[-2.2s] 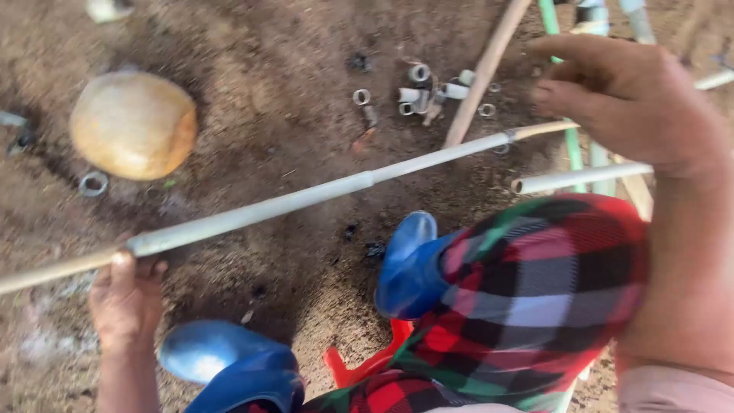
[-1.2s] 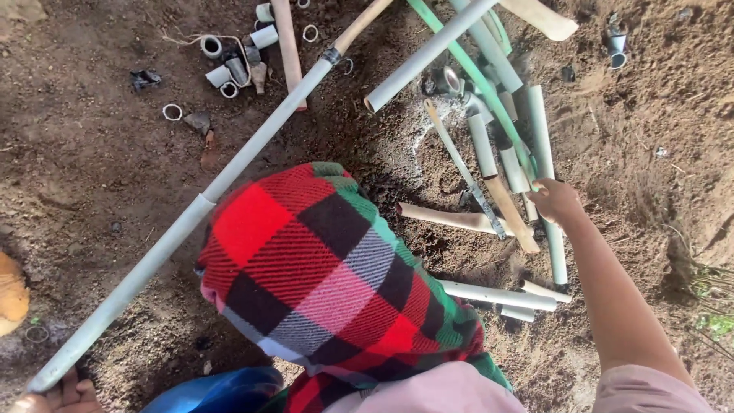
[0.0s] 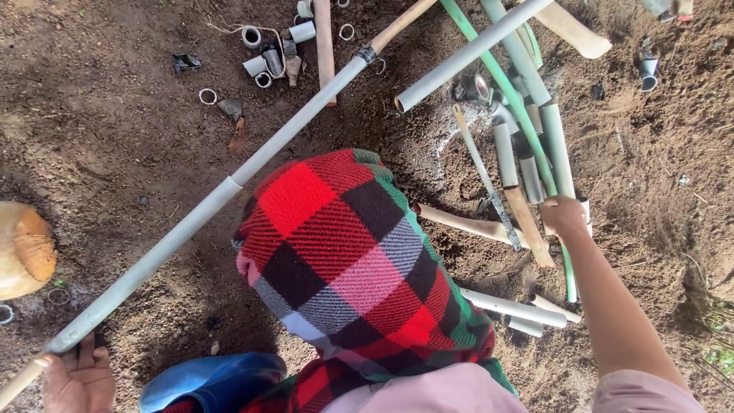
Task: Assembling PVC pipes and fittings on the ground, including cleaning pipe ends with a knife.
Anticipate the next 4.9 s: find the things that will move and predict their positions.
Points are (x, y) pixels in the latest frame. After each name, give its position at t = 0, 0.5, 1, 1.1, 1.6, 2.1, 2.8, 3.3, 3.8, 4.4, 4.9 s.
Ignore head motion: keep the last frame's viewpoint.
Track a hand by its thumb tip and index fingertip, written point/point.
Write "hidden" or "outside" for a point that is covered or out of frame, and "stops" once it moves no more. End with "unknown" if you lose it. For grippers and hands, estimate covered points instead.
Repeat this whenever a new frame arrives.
long grey PVC pipe assembly: (231, 186) (231, 185) (229, 184) (226, 185) (227, 185) (217, 185) (216, 184) (236, 174) (199, 196) (122, 257) (170, 219)
slightly curved wooden stick: (21, 382) (13, 388) (22, 377) (21, 378) (26, 376) hidden hidden outside outside outside outside
stepped grey PVC coupling: (585, 216) (585, 216) (585, 216) (585, 216) (585, 216) (585, 216) (575, 222) hidden hidden (114, 336) (129, 314)
medium-length grey-green PVC pipe: (560, 166) (557, 162) (554, 167) (550, 168) (551, 189) (607, 183) (549, 187) hidden hidden hidden hidden
long green plastic pipe: (524, 120) (516, 120) (516, 129) (514, 127) (525, 147) (525, 147) (525, 147) hidden hidden hidden hidden
left hand: (44, 358)/(58, 339) (37, 358)/(56, 341) (37, 359)/(58, 338) (38, 361)/(53, 340) (39, 358)/(57, 338) (47, 354)/(48, 342) (39, 356)/(53, 338) (46, 347)/(59, 337) (46, 350)/(52, 337) (47, 370)/(55, 360) outside
right hand: (542, 208)/(539, 202) (544, 190)/(546, 169) (524, 198)/(532, 187) (524, 202)/(526, 192) (550, 201)/(560, 178) (598, 187)/(600, 171) (569, 224)/(586, 207) unknown

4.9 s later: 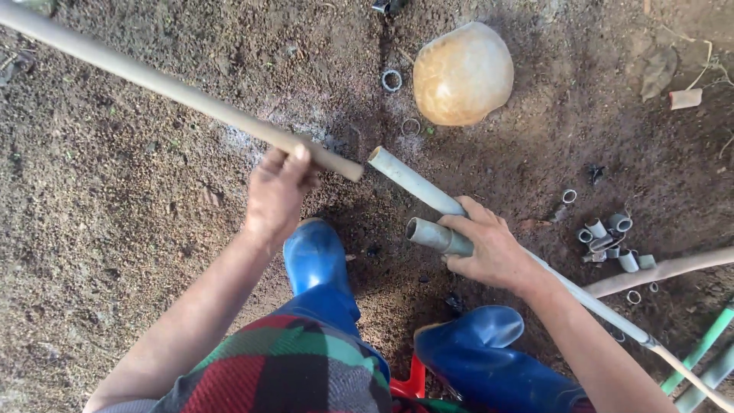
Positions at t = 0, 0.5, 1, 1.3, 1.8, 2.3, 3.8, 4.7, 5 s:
long grey PVC pipe assembly: (556, 278) (528, 263) (537, 266) (573, 289) (563, 288) (564, 289) (580, 293) (557, 285) (520, 250)
slightly curved wooden stick: (183, 94) (324, 146) (354, 183) stops
stepped grey PVC coupling: (439, 237) (405, 222) (342, 156) (317, 134) (323, 132) (321, 132) (339, 134) (385, 178) (384, 149)
left hand: (302, 147)/(312, 148) (408, 236)/(399, 195) (330, 150)/(329, 147) (290, 119)/(302, 123) (307, 115)/(308, 114) (307, 113)/(305, 115) (355, 150)/(358, 131) (411, 207)/(403, 183) (404, 231)/(400, 208)
right hand: (446, 264)/(438, 226) (405, 250)/(400, 203) (437, 218)/(446, 188) (450, 229)/(458, 196) (445, 234)/(450, 201) (444, 236)/(448, 202) (452, 233)/(463, 200) (437, 241)/(448, 210) (443, 212)/(457, 189)

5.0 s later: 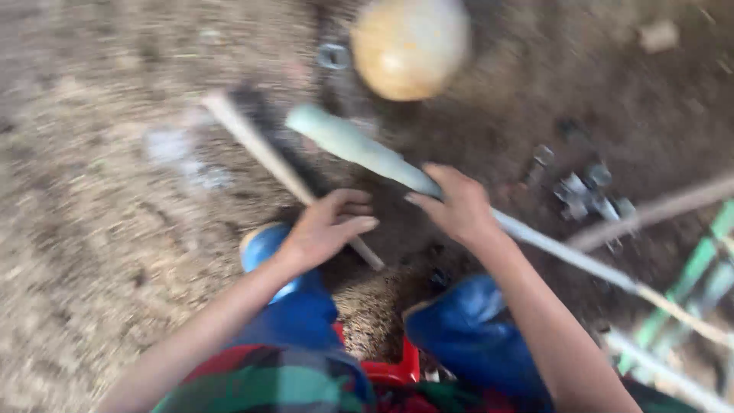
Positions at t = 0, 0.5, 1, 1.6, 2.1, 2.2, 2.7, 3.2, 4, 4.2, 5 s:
long grey PVC pipe assembly: (499, 220) (518, 227) (518, 227) (514, 231) (516, 240) (517, 241) (506, 232) (527, 235) (529, 236) (528, 240) (525, 242)
slightly curved wooden stick: (287, 178) (286, 177) (260, 178) (73, 86) (133, 80) (138, 81) (142, 83) (145, 75) (151, 72) (144, 73) (152, 80)
stepped grey PVC coupling: (338, 135) (344, 137) (344, 137) (343, 135) (336, 157) (336, 158) (330, 149) (331, 151) (359, 163) stops
left hand: (373, 222)/(367, 197) (345, 231)/(339, 223) (343, 253)/(329, 250) (195, 96)/(206, 95) (200, 93)/(205, 87) (202, 96)/(205, 92) (270, 123)/(272, 117) (273, 125)/(272, 123) (314, 143)/(304, 125) (321, 147)/(307, 130) (294, 119)/(310, 133)
right hand: (413, 194)/(424, 168) (358, 265)/(369, 240) (364, 256)/(364, 237) (359, 165)/(361, 119) (353, 187)/(351, 141) (353, 187)/(352, 142) (350, 181)/(347, 132) (391, 198)/(398, 146) (418, 207)/(426, 179) (375, 202)/(387, 147) (371, 196)/(380, 156)

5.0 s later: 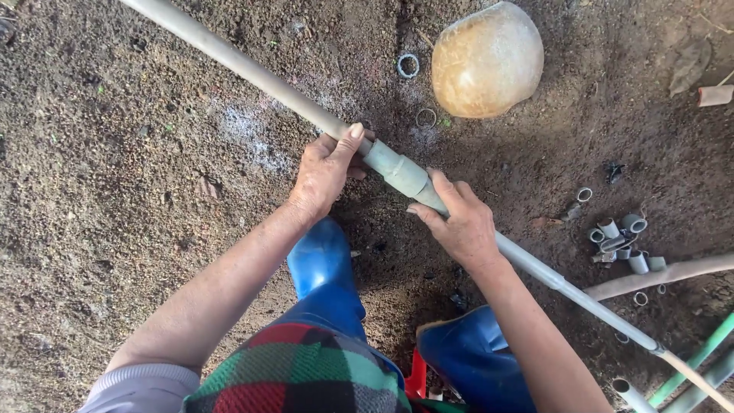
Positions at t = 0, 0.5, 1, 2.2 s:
slightly curved wooden stick: (241, 65) (261, 75) (247, 71) (238, 68)
stepped grey PVC coupling: (404, 174) (414, 174) (420, 174) (414, 177)
left hand: (360, 123)/(369, 139) (354, 122)/(364, 132) (361, 123)/(372, 133) (360, 145)/(359, 132)
right hand: (413, 208)/(430, 171) (453, 236)/(470, 197) (490, 245)/(497, 225) (479, 244)/(495, 217)

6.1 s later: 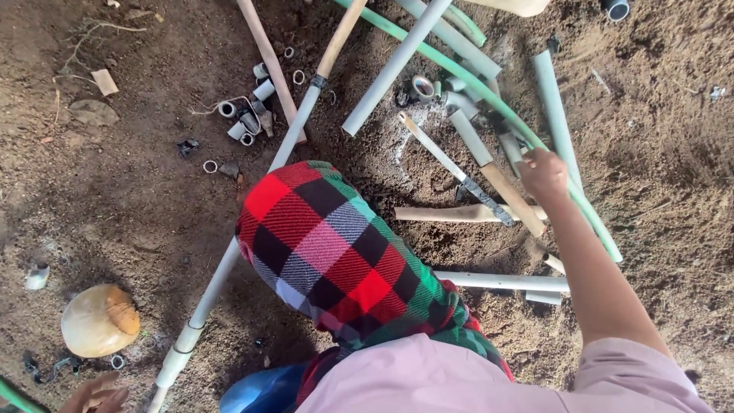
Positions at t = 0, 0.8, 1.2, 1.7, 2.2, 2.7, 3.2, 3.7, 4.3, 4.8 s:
short grey PVC pipe piece: (513, 153) (455, 209) (455, 213) (473, 185) (484, 165) (484, 165) (500, 161) (483, 147) (366, 41) (115, 345)
long green plastic pipe: (510, 117) (295, 18) stops
thin knife with dark wrapped handle: (453, 166) (447, 158) (448, 158) (441, 148) (442, 148) (439, 133) (442, 135) (432, 124) (346, 40) hidden
flat pale wooden piece: (459, 213) (459, 213) (459, 213) (440, 184) (441, 187) (474, 216) (474, 216) (474, 216) hidden hidden
right hand: (520, 161)/(526, 156) (468, 216)/(461, 199) (466, 223)/(466, 212) (475, 202)/(479, 199) (474, 188)/(485, 169) (477, 185)/(490, 174) (489, 180)/(502, 173) (468, 174)/(473, 162) (360, 83)/(380, 82) (129, 362)/(108, 336)

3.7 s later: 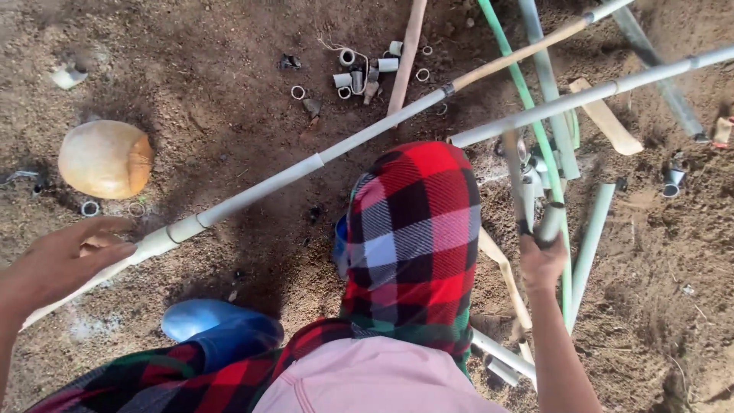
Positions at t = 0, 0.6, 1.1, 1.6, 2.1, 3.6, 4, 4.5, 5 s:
long grey PVC pipe assembly: (315, 162) (315, 162) (315, 162) (323, 159) (330, 157) (317, 119) (326, 120) (305, 134) (313, 130)
slightly curved wooden stick: (75, 293) (75, 293) (75, 293) (75, 293) (75, 293) outside outside (58, 337) outside
stepped grey PVC coupling: (169, 236) (169, 236) (169, 236) (149, 250) (154, 248) outside (12, 215) (31, 250) (10, 250)
short grey PVC pipe piece: (550, 224) (551, 88) (181, 187) (102, 229) (56, 249) outside outside (94, 312) outside
thin knife with dark wrapped handle: (515, 181) (524, 76) hidden hidden hidden hidden hidden hidden hidden
left hand: (131, 250)/(129, 227) (145, 245)/(144, 211) (183, 215)/(159, 168) (109, 251)/(96, 238) (65, 266)/(51, 255) outside outside (122, 306)/(104, 311) outside
right hand: (524, 236)/(533, 230) (518, 115)/(530, 124) (187, 211)/(178, 174) (200, 240)/(177, 212) (176, 255)/(148, 234) outside (71, 237)/(25, 188) (81, 257)/(60, 221) (68, 265)/(50, 226)

